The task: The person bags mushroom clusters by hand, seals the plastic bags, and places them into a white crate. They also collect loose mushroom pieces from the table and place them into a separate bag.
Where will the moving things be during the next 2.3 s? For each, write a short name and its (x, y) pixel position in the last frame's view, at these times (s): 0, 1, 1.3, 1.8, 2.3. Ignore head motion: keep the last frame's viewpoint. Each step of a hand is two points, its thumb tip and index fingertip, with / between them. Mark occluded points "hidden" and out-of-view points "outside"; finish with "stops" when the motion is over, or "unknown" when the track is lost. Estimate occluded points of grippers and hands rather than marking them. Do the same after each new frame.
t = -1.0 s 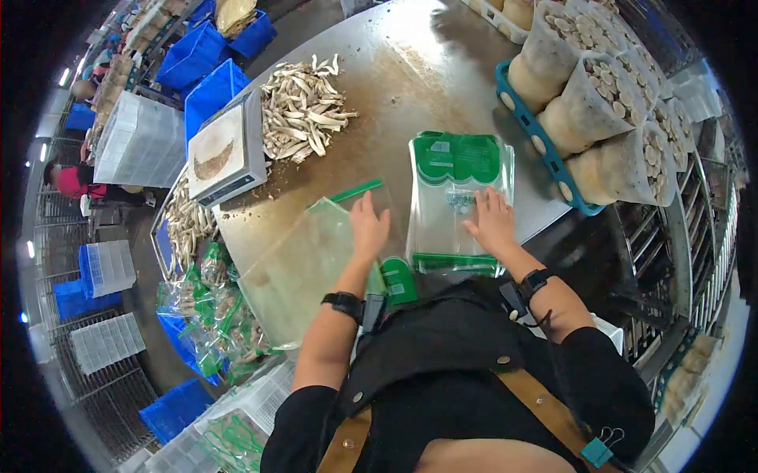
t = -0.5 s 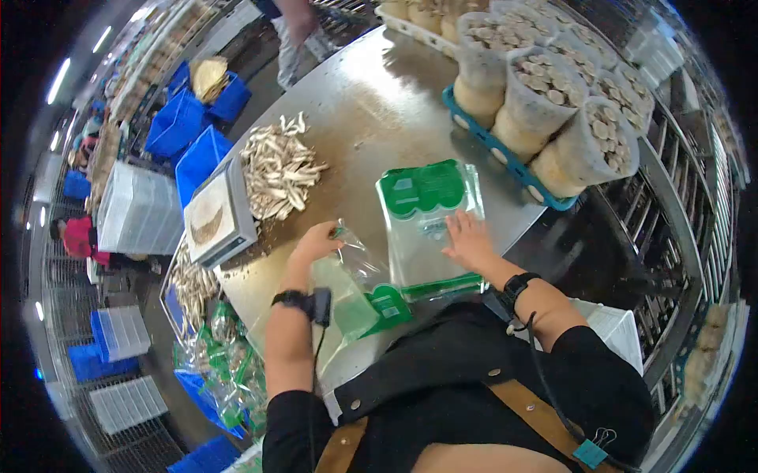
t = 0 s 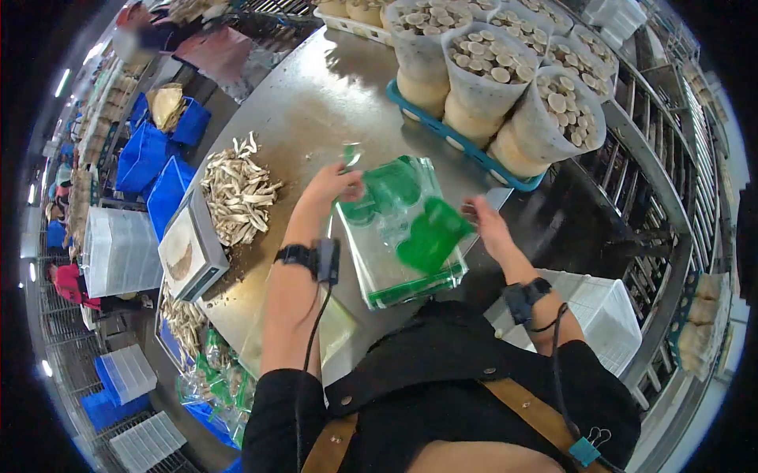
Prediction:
stack of clear plastic bags with green print: (396, 236) (396, 231) (390, 237) (342, 252) (353, 257)
left hand: (359, 179)/(358, 179) (367, 241)/(351, 246) (372, 247)/(369, 243) (335, 279)/(331, 268) (335, 288)/(331, 277)
right hand: (470, 206)/(464, 199) (430, 226)/(450, 206) (427, 235)/(441, 217) (383, 243)/(388, 226) (447, 217)/(456, 190)

